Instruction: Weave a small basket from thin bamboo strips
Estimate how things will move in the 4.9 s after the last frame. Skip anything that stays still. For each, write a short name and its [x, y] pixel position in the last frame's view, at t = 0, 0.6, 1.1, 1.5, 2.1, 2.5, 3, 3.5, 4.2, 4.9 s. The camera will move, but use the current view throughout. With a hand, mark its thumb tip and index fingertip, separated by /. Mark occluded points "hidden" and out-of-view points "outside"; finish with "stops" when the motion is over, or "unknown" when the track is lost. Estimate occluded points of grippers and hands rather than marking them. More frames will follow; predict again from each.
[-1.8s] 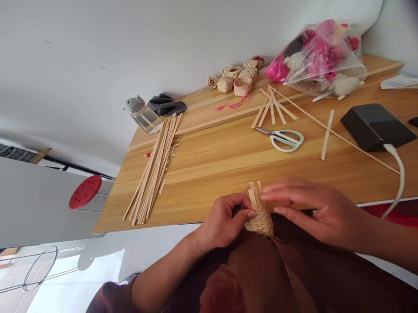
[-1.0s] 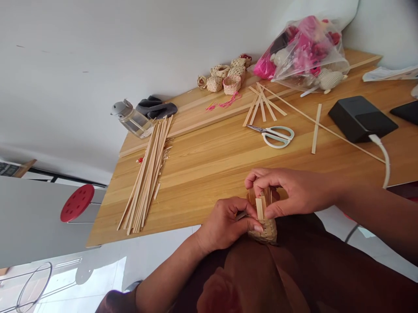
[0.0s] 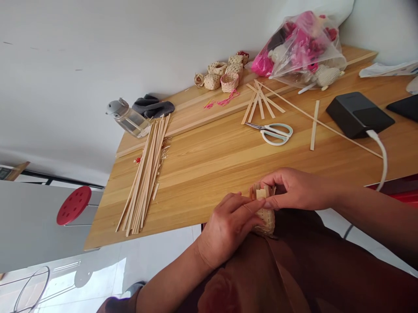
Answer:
small partly woven bamboo basket: [265, 218] [263, 221] [263, 222] [263, 223] [264, 220] [264, 219] [255, 217] [253, 217] [260, 221] [261, 220]
left hand: [262, 222]/[266, 201] [261, 219]/[258, 207] [256, 218]/[257, 214] [255, 221]/[255, 221] [256, 215]/[254, 215] [260, 214]/[256, 215] [256, 213]/[257, 213] [259, 215]/[251, 212] [255, 215]/[254, 215] [257, 213]/[253, 217]
right hand: [262, 209]/[263, 208] [260, 209]/[270, 213] [261, 212]/[266, 213] [261, 211]/[264, 212] [264, 203]/[248, 195] [258, 199]/[254, 204] [283, 234]/[268, 242] [275, 237]/[260, 233] [259, 200]/[247, 188] [253, 197]/[251, 199]

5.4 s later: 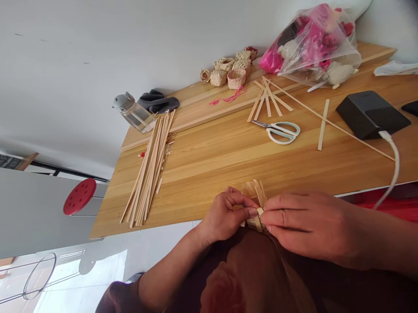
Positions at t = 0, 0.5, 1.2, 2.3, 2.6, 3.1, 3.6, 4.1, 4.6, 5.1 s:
small partly woven bamboo basket: [257, 217] [256, 214] [271, 220] [271, 216] [272, 219] [271, 222] [271, 220] [270, 217] [270, 221] [261, 218]
left hand: [260, 210]/[260, 213] [259, 208]/[254, 213] [271, 216]/[258, 202] [267, 214]/[267, 200] [268, 215]/[270, 206] [261, 215]/[265, 216] [268, 211]/[264, 209] [263, 209]/[258, 211] [267, 208]/[267, 213] [261, 213]/[263, 212]
right hand: [279, 234]/[278, 251] [282, 236]/[261, 240] [267, 202]/[266, 198] [269, 198]/[271, 198] [269, 200]/[273, 201] [267, 203]/[268, 204] [266, 201]/[268, 200] [265, 195]/[257, 189] [267, 199]/[270, 205] [278, 228]/[278, 242]

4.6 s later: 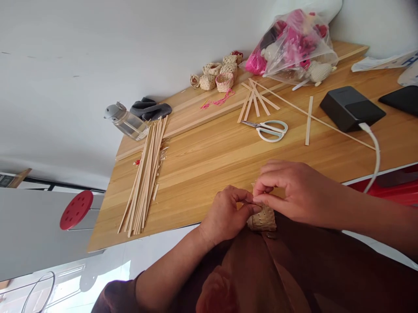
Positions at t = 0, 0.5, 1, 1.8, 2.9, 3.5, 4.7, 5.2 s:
small partly woven bamboo basket: [263, 217] [254, 216] [254, 215] [259, 220] [258, 214] [259, 218] [257, 220] [256, 220]
left hand: [260, 205]/[260, 210] [255, 211]/[257, 210] [254, 211]/[256, 211] [257, 213]/[256, 212] [257, 212]/[262, 198] [258, 210]/[257, 203] [258, 213]/[256, 217] [251, 212]/[253, 222]
right hand: [257, 197]/[261, 202] [269, 224]/[271, 237] [266, 227]/[262, 233] [257, 205]/[260, 199] [257, 200]/[260, 202] [261, 210]/[267, 211] [257, 215]/[273, 217] [258, 213]/[265, 217]

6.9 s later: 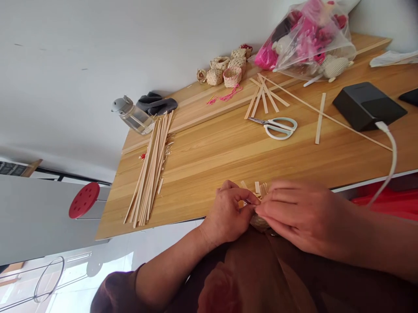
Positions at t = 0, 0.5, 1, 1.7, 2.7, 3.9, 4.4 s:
left hand: [252, 206]/[260, 208] [258, 209]/[261, 214] [254, 206]/[256, 210] [255, 207]/[254, 211] [259, 213]/[263, 198] [256, 212]/[260, 214] [257, 212]/[258, 215]
right hand: [265, 211]/[269, 225] [270, 239]/[256, 234] [261, 232]/[252, 234] [260, 203]/[261, 202] [264, 209]/[271, 208] [267, 214]/[268, 208] [262, 210]/[263, 208]

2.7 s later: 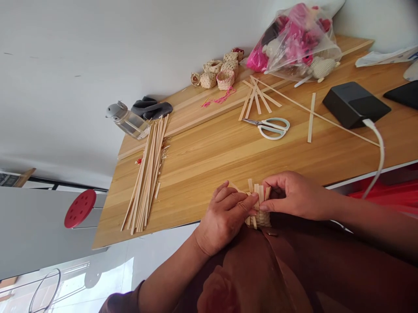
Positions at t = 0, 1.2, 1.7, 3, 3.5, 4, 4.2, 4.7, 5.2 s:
small partly woven bamboo basket: [260, 215] [259, 216] [258, 216] [252, 212] [250, 215] [256, 220] stops
left hand: [255, 213]/[259, 198] [253, 212]/[256, 214] [254, 212]/[255, 215] [250, 200]/[251, 204] [253, 203]/[248, 211] [253, 213]/[251, 209] [254, 212]/[245, 199] [251, 212]/[253, 191] [253, 217]/[255, 197]
right hand: [260, 209]/[267, 208] [264, 213]/[265, 208] [258, 210]/[259, 208] [270, 228]/[265, 238] [265, 214]/[252, 212] [260, 207]/[264, 209] [258, 204]/[269, 212] [253, 210]/[258, 214] [254, 212]/[264, 217]

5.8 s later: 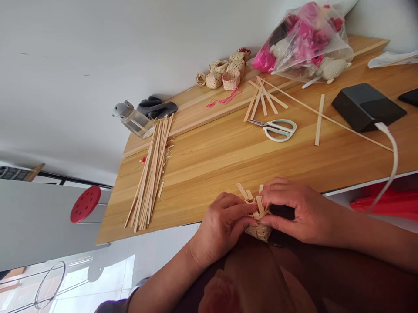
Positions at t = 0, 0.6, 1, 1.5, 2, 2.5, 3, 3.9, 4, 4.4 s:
left hand: [258, 221]/[259, 209] [258, 221]/[266, 215] [256, 218]/[261, 223] [258, 214]/[258, 225] [253, 210]/[251, 220] [253, 209]/[251, 220] [258, 218]/[252, 219] [263, 218]/[256, 221] stops
right hand: [262, 220]/[268, 220] [261, 223]/[269, 222] [262, 224]/[265, 216] [258, 219]/[268, 220] [265, 207]/[265, 214] [260, 216]/[266, 215] [262, 216]/[258, 204] [263, 219]/[252, 209] [263, 219]/[254, 212] [264, 218]/[258, 217]

